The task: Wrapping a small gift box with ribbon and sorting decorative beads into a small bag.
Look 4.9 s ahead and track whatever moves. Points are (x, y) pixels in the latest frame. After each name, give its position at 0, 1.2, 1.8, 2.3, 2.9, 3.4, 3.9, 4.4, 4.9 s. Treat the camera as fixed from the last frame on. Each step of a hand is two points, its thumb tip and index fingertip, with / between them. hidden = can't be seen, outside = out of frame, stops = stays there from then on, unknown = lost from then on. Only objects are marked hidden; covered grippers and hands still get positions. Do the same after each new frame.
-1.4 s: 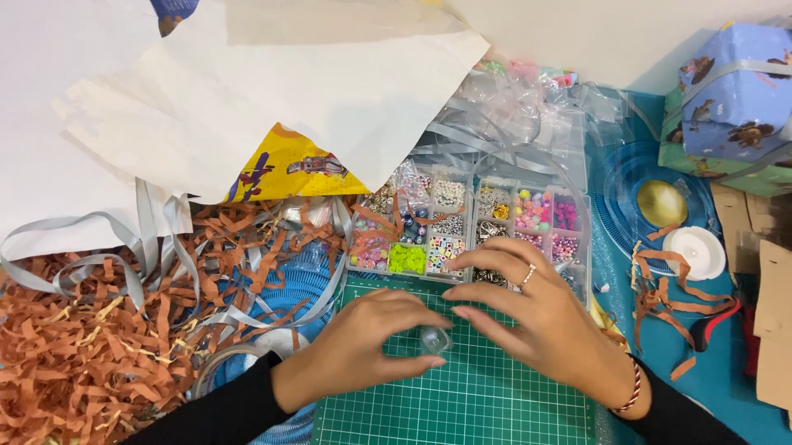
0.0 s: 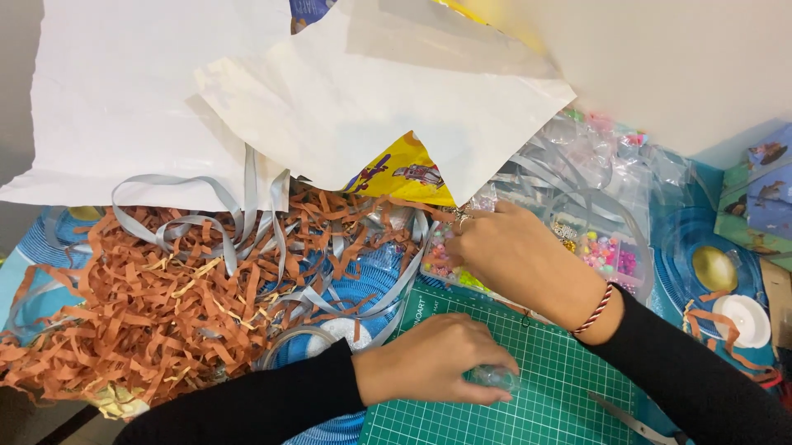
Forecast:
small clear plastic bead bag: (493, 378) (505, 361) (496, 426) (519, 391) (510, 339) (499, 320) (506, 330) (513, 334) (515, 330)
left hand: (506, 398)/(513, 376) (514, 384)/(521, 354) outside/(518, 431) (525, 418)/(535, 390) (520, 368)/(528, 301) (508, 338)/(508, 305) (516, 360)/(509, 344) (516, 345)/(514, 337) (515, 335)/(514, 339)
right hand: (474, 254)/(476, 261) (457, 258)/(469, 268) (452, 320)/(436, 325) (485, 303)/(471, 289) (546, 346)/(520, 326) (530, 335)/(521, 325) (546, 337)/(537, 331) (539, 341)/(539, 334) (541, 336)/(534, 327)

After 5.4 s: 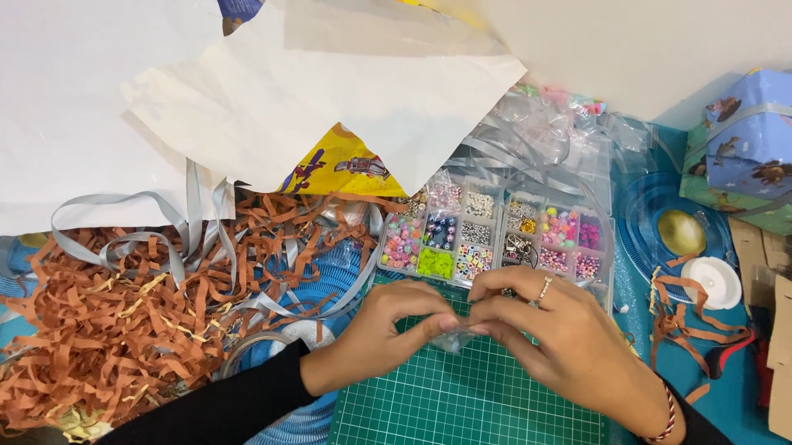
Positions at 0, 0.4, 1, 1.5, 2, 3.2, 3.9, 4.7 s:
small clear plastic bead bag: (454, 335) (461, 371) (447, 424) (455, 419) (454, 412) (455, 404) stops
left hand: (456, 319)/(462, 328) (453, 374)/(481, 361) (442, 437)/(462, 421) (443, 427)/(473, 407) (447, 420)/(476, 398) stops
right hand: (480, 325)/(471, 318) (499, 347)/(476, 353) (414, 276)/(404, 264) (407, 239)/(405, 233) (424, 235)/(410, 221) (428, 251)/(408, 258) (421, 257)/(395, 253) (414, 265)/(391, 257)

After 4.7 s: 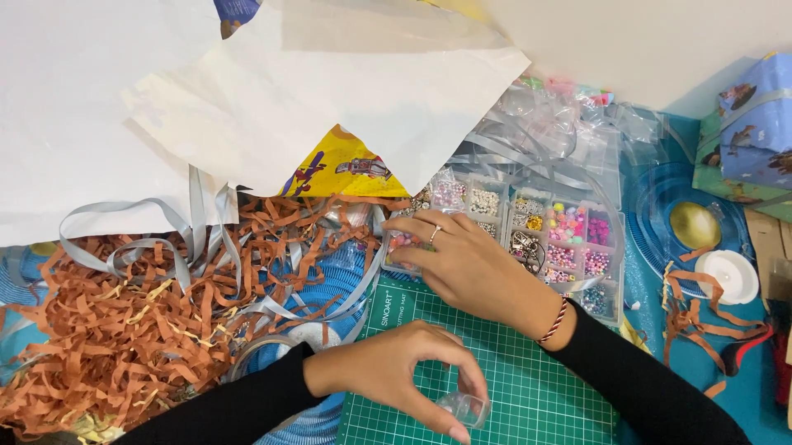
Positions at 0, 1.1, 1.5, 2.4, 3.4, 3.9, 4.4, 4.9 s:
small clear plastic bead bag: (462, 410) (470, 399) stops
left hand: (458, 426)/(484, 403) (472, 415)/(488, 391) (477, 415)/(490, 388) (479, 417)/(492, 391) (477, 418)/(492, 392) stops
right hand: (418, 267)/(395, 259) (591, 215)/(576, 225) (597, 209)/(572, 223) (596, 209)/(576, 226) (599, 201)/(579, 225) (604, 205)/(574, 224) (611, 210)/(583, 227) (609, 243)/(607, 242)

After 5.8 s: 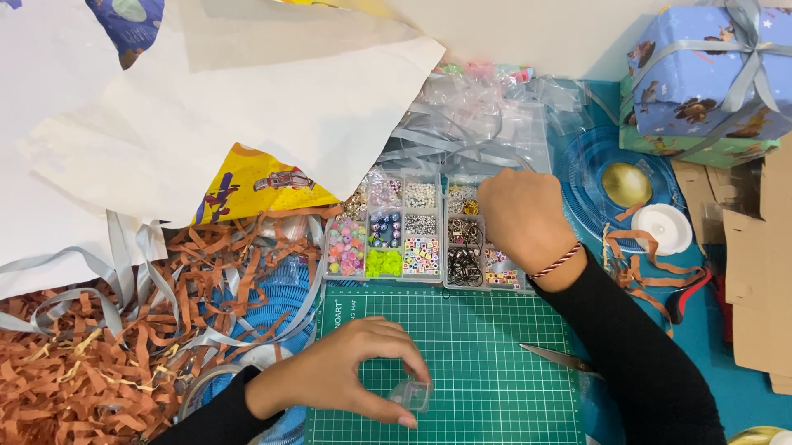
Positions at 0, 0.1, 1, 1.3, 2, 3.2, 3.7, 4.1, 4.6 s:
small clear plastic bead bag: (411, 396) (410, 396) (409, 396) (408, 398) (392, 408) stops
left hand: (409, 416)/(427, 388) (409, 416)/(426, 388) (406, 417)/(426, 386) (404, 419)/(427, 387) (384, 432)/(413, 398) (391, 439)/(416, 403) stops
right hand: (518, 213)/(507, 225) (519, 213)/(508, 225) (505, 184)/(544, 202) (441, 209)/(447, 216) (326, 242)/(318, 245) (409, 237)/(399, 257) (391, 246)/(399, 267) (351, 248)/(356, 244) (353, 259)/(356, 262)

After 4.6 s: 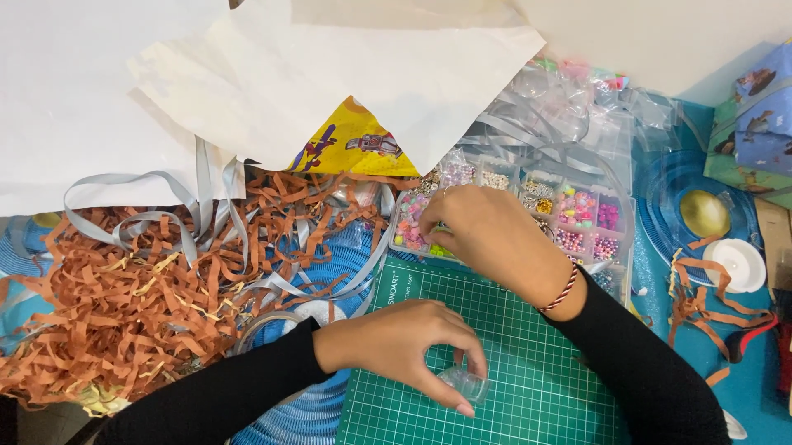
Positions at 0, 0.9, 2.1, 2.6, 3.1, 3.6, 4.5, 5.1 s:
right hand: (428, 235)/(428, 239) (436, 204)/(430, 205) (432, 234)/(427, 246) (437, 229)/(431, 242) (434, 227)/(423, 237) (437, 226)/(433, 237) (426, 231)/(438, 241) (425, 231)/(439, 239)

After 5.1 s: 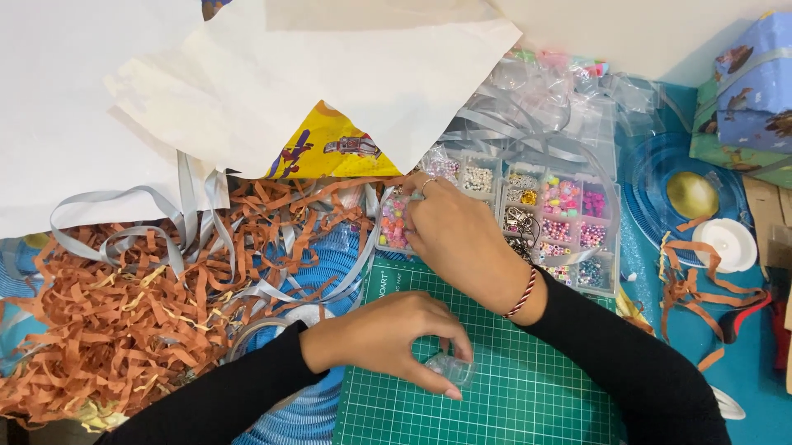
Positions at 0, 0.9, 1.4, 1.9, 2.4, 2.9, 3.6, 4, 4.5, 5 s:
small clear plastic bead bag: (448, 368) (444, 292) (419, 330) (413, 337) (408, 342) (425, 344) (439, 359) (433, 353) (446, 312) (450, 314)
small lilac bead: hidden (451, 287) (424, 337) (401, 378) (429, 379) (460, 380) (444, 356) hidden hidden hidden
left hand: (453, 397)/(469, 366) (450, 314)/(453, 275) (438, 271)/(452, 284) (409, 240)/(427, 254) (395, 345)/(444, 343) (423, 381)/(442, 349) (430, 385)/(454, 352) (441, 339)/(467, 331) (446, 326)/(457, 318) (452, 340)/(470, 311)
right hand: (409, 229)/(424, 236) (456, 291)/(450, 287) (448, 275)/(446, 281) (436, 359)/(431, 372) (454, 415)/(433, 407) (481, 390)/(472, 389) (468, 370)/(455, 363) (466, 347)/(457, 338) (469, 326)/(466, 315) (484, 322)/(478, 309)

